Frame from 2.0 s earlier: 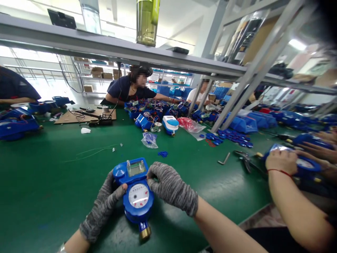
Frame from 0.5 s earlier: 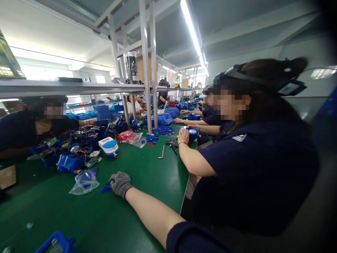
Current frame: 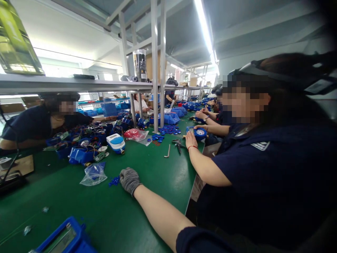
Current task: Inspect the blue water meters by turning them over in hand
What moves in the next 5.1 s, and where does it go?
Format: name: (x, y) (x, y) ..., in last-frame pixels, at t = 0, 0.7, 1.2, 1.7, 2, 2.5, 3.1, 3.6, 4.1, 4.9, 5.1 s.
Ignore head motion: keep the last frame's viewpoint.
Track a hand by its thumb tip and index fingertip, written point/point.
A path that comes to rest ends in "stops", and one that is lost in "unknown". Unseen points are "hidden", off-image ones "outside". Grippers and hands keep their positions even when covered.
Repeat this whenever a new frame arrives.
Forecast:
right hand: (121, 177)/(121, 176) (125, 174)/(127, 170) (127, 173)/(127, 173) (128, 172)/(128, 173) (126, 171)/(127, 172) outside outside (127, 167)/(126, 169) (126, 170)/(127, 171) (108, 212)/(109, 214) (109, 220)/(105, 220)

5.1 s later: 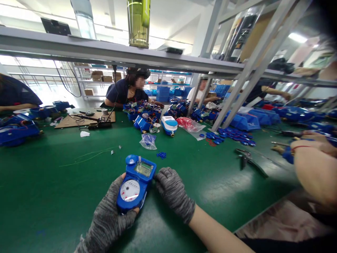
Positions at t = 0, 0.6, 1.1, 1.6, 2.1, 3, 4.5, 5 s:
blue water meter with brass fittings: (135, 183) (136, 183) (130, 183) (127, 181) (126, 190) (127, 191) (49, 207) outside
left hand: (134, 204)/(123, 176) (132, 204)/(121, 176) (122, 193)/(114, 176) (106, 179)/(107, 171) (106, 175)/(109, 171) (107, 175)/(108, 171) (60, 217)/(29, 200) unknown
right hand: (157, 181)/(154, 178) (150, 176)/(148, 176) (164, 151)/(163, 149) (160, 150)/(160, 150) (154, 169)/(153, 169) (152, 179)/(149, 178) (153, 166)/(151, 165) (150, 173)/(147, 171)

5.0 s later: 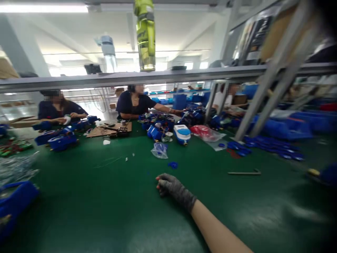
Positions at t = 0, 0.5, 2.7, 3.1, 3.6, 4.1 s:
blue water meter with brass fittings: (271, 164) (271, 164) hidden (137, 220) (133, 211) (133, 210)
right hand: (160, 181)/(158, 180) (178, 171)/(178, 163) unknown

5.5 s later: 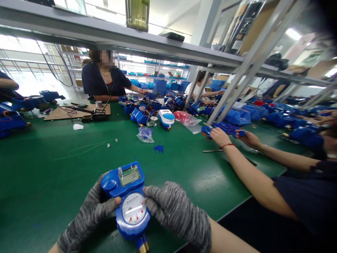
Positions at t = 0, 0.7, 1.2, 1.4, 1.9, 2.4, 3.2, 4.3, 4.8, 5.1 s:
blue water meter with brass fittings: (130, 200) (129, 200) (125, 201) (124, 198) (125, 193) (125, 191) (127, 194) (124, 193) (124, 191) (129, 189)
left hand: (121, 194)/(118, 174) (118, 194)/(115, 172) (113, 188)/(115, 172) (112, 187)/(113, 172) (110, 188)/(111, 174) (112, 187)/(111, 174) (112, 188)/(109, 171) (112, 186)/(111, 169) (110, 185)/(107, 171) unknown
right hand: (146, 202)/(144, 196) (157, 150)/(157, 152) (128, 193)/(127, 193) (117, 200)/(117, 200) (110, 219)/(113, 208) (111, 220)/(114, 212) (159, 150)/(158, 151) (145, 174)/(142, 172) (141, 171)/(139, 170) (149, 176)/(147, 173)

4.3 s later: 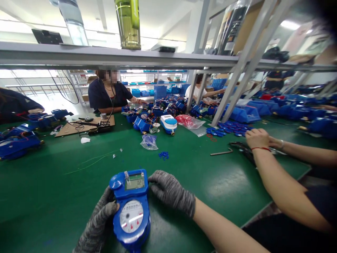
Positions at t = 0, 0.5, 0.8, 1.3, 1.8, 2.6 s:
blue water meter with brass fittings: (131, 206) (131, 204) (136, 201) (139, 188) (141, 188) (142, 188)
right hand: (151, 184)/(148, 182) (146, 181)/(145, 180) (156, 186)/(154, 182) (165, 158)/(165, 158) (160, 173)/(157, 171) (162, 183)/(156, 179)

